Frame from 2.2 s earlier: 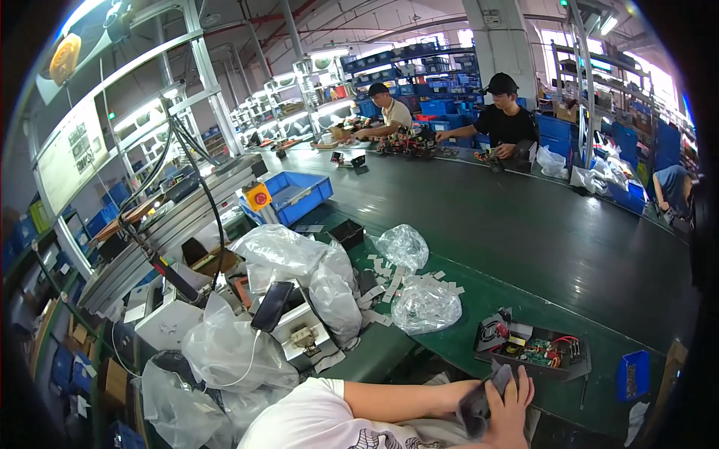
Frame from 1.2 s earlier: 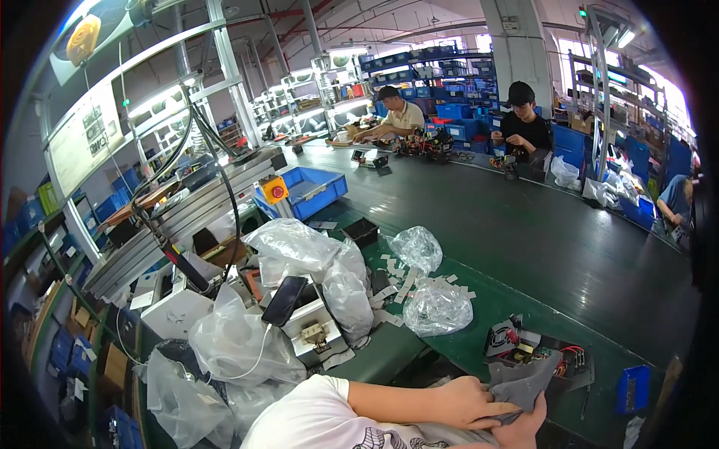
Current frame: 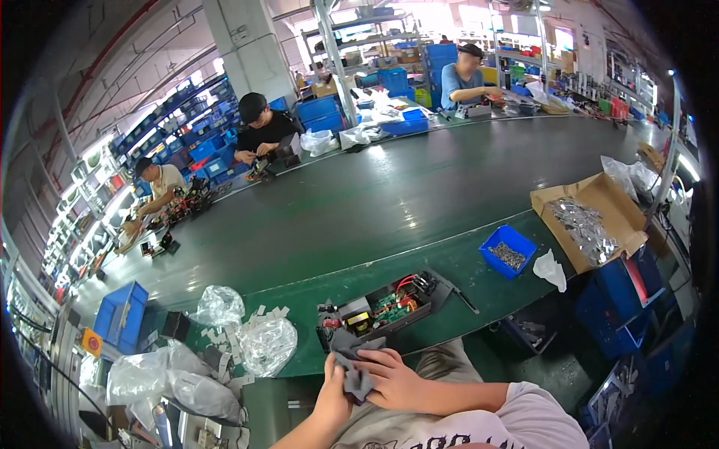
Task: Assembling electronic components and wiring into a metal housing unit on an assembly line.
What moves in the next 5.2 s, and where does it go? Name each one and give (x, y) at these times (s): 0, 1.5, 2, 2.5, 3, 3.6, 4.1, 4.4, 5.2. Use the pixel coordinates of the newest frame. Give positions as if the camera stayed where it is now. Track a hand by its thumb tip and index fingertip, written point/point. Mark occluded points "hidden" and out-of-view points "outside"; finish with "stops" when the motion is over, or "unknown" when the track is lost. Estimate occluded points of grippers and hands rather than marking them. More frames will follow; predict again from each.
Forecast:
gray cloth: (354, 366) (207, 339) stops
black metal housing with circuit board: (382, 310) (381, 311) (356, 267) (321, 185) stops
left hand: (336, 366)/(333, 350) (314, 368)/(307, 369) (317, 373)/(311, 371) (314, 376)/(312, 373) (314, 365)/(312, 363) (324, 364)/(324, 366) (321, 360)/(321, 362) (324, 360)/(324, 362) (313, 360)/(313, 360)
right hand: (364, 395)/(354, 375) (388, 339)/(389, 325) (372, 288)/(376, 275) (321, 232)/(321, 218) (505, 235)/(508, 234) (505, 249)/(509, 247) (508, 244)/(513, 242) (505, 239)/(509, 240) (355, 324)/(353, 321)

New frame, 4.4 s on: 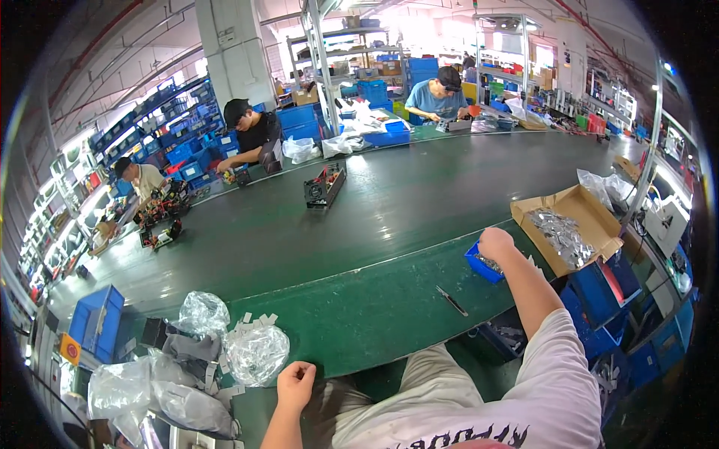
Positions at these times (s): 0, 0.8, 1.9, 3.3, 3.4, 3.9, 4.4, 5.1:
left hand: (312, 368)/(311, 370) (301, 368)/(301, 369) (306, 375)/(305, 377) (308, 376)/(308, 378) (299, 377)/(298, 381) (301, 377)/(297, 374) (303, 381)/(299, 383) (318, 375)/(316, 377)
right hand: (483, 245)/(487, 246) (343, 330)/(339, 328) (344, 330)/(344, 328) (345, 326)/(344, 324) (339, 328)/(339, 325) (334, 329)/(333, 328) (312, 318)/(313, 317) (330, 320)/(331, 321)

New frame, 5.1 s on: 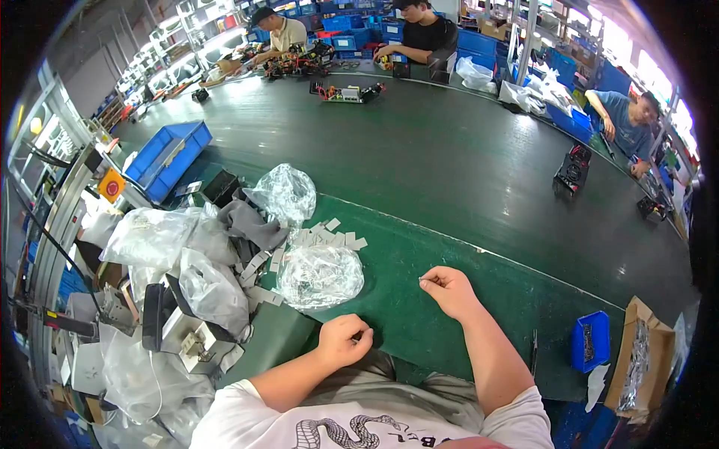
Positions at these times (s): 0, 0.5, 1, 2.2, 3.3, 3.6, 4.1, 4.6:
small screw: (421, 280) (421, 275) (424, 273) (425, 271) (432, 264) (429, 267) stops
right hand: (421, 283)/(422, 283) (422, 280)/(422, 280) (425, 278)/(424, 277) (426, 277)/(427, 274) (430, 270)/(430, 270) (428, 272)/(430, 272) stops

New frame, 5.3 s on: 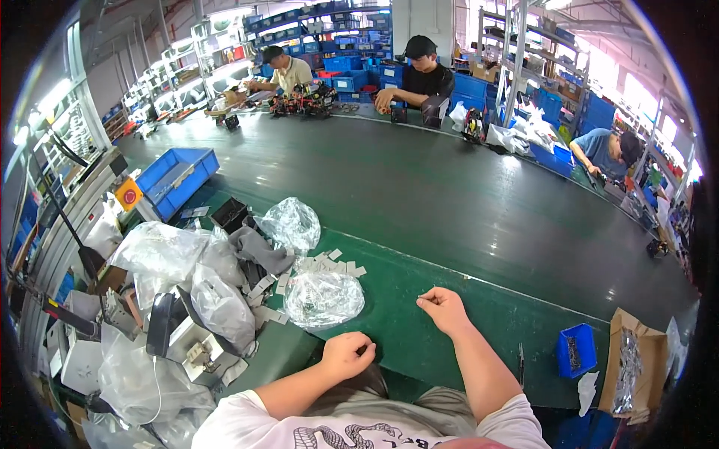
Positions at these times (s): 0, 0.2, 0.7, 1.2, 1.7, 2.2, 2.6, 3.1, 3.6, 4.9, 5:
right hand: (418, 301)/(420, 301) (418, 302)/(420, 301) (418, 300)/(419, 301) (413, 303)/(415, 302) (577, 329)/(577, 334) (570, 340)/(571, 343) (613, 369)/(611, 373) (568, 368)/(569, 372) (559, 346)/(562, 336) (578, 339)/(578, 337) (576, 338)/(576, 335)

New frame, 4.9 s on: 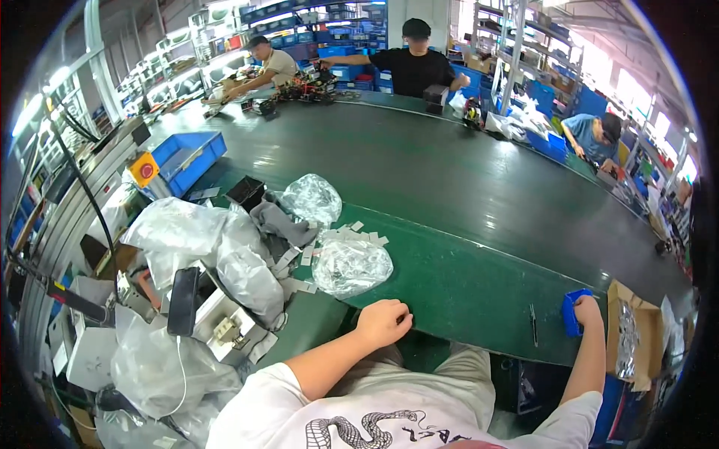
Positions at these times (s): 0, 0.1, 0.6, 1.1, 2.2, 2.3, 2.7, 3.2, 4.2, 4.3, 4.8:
small screw: hidden hidden hidden hidden hidden hidden (534, 253) (429, 267) (426, 280) stops
left hand: (408, 317)/(400, 318) (409, 318)/(401, 318) (406, 317)/(398, 318) (408, 317)/(401, 317) (409, 316)/(402, 317) (410, 316)/(403, 317) (410, 315)/(403, 316) (404, 314)/(396, 314) (424, 285)/(423, 272) stops
right hand: (575, 305)/(575, 304) (573, 305)/(573, 303) (575, 302)/(576, 303) (575, 303)/(578, 303) (576, 303)/(577, 301) (578, 296)/(579, 294) (537, 256)/(540, 250) (432, 268)/(434, 266) (432, 284)/(431, 281) stops

